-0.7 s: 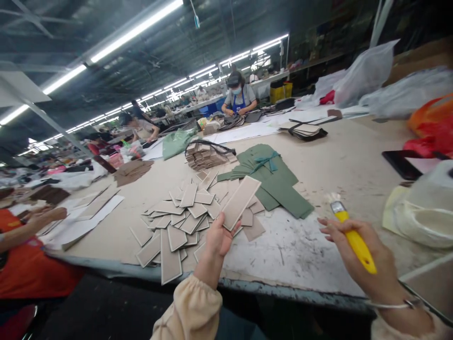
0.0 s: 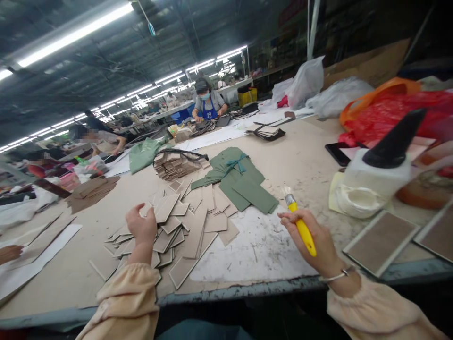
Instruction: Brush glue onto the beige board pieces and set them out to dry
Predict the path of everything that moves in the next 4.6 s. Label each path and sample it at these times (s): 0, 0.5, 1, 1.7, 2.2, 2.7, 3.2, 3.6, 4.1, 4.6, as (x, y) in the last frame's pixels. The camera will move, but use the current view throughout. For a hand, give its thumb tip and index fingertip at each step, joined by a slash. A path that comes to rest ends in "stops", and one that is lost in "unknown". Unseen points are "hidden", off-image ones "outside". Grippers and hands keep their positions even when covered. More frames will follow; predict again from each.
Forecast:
yellow-handled glue brush: (300, 224) (305, 223) (316, 221) (315, 230) (267, 250) (260, 254) (251, 255) (262, 251) (291, 241) (269, 248)
green strip with pale underside: (255, 195) (255, 195) (260, 196) (261, 254) (247, 259) (245, 262) (248, 260) (251, 258) (256, 253) (250, 256)
left hand: (153, 208)/(146, 203) (245, 208)/(255, 192) (251, 197)/(254, 195) (240, 256)/(244, 243) (226, 274)/(234, 273) stops
right hand: (285, 222)/(289, 222) (289, 222)/(294, 222) (299, 223)/(302, 218) (304, 223)/(295, 224) (265, 245)/(260, 252) (253, 255)/(253, 255) (247, 254)/(245, 256) (260, 251)/(257, 253) (288, 241)/(283, 244) (264, 249)/(261, 252)

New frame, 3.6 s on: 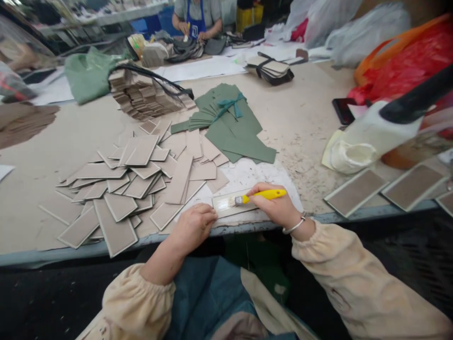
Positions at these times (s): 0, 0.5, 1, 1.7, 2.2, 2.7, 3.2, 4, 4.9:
yellow-handled glue brush: (253, 197) (285, 189) (263, 194) (276, 189) (285, 184) (242, 203) (281, 186) (289, 185) (294, 184)
right hand: (252, 197)/(248, 199) (282, 189)/(276, 191) (258, 195)/(254, 197) (268, 189)/(264, 191) (281, 184)/(277, 188) (237, 203)/(233, 206) (272, 184)/(271, 187) (281, 184)/(278, 188) (288, 182)/(283, 186)

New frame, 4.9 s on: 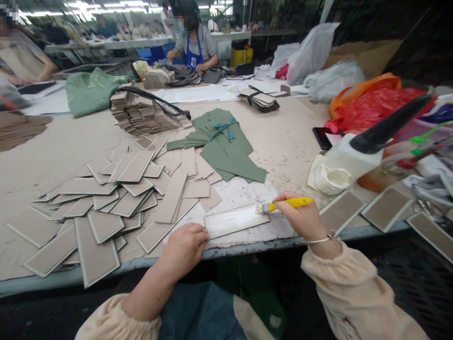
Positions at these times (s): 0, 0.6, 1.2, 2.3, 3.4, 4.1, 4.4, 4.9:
yellow-handled glue brush: (283, 205) (280, 209) (292, 203) (291, 198) (273, 203) stops
plain beige board piece: (171, 195) (171, 195) (174, 188) (242, 214) (236, 218) stops
left hand: (204, 238)/(210, 241) (208, 241)/(208, 246) (174, 209)/(164, 199) (203, 232)/(207, 230) (206, 237)/(208, 239) stops
right hand: (278, 203)/(273, 206) (275, 206)/(273, 211) (281, 199)/(278, 198) (272, 198)/(279, 197) (261, 207)/(266, 208) stops

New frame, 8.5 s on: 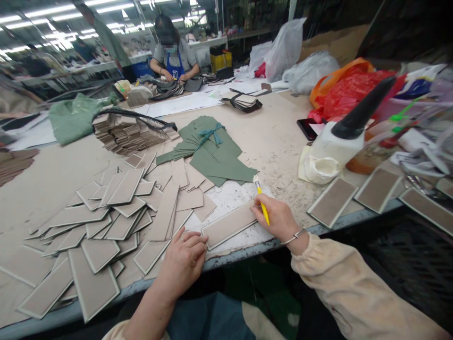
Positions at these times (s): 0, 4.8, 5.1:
yellow-handled glue brush: (262, 201) (272, 184) (272, 195)
plain beige board piece: (230, 225) (226, 210) (228, 208)
right hand: (256, 208)/(256, 207) (259, 189)/(263, 191) (255, 199)/(263, 200)

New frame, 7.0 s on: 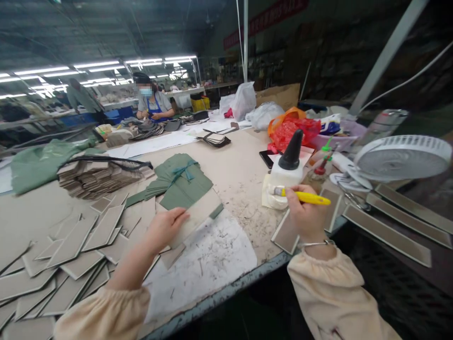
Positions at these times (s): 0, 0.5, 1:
yellow-handled glue brush: (300, 195) (290, 190) (299, 190)
green strip with pale underside: (195, 217) (201, 266) (197, 267)
left hand: (188, 215)/(189, 217) (193, 256)/(198, 250) (175, 300)/(179, 286)

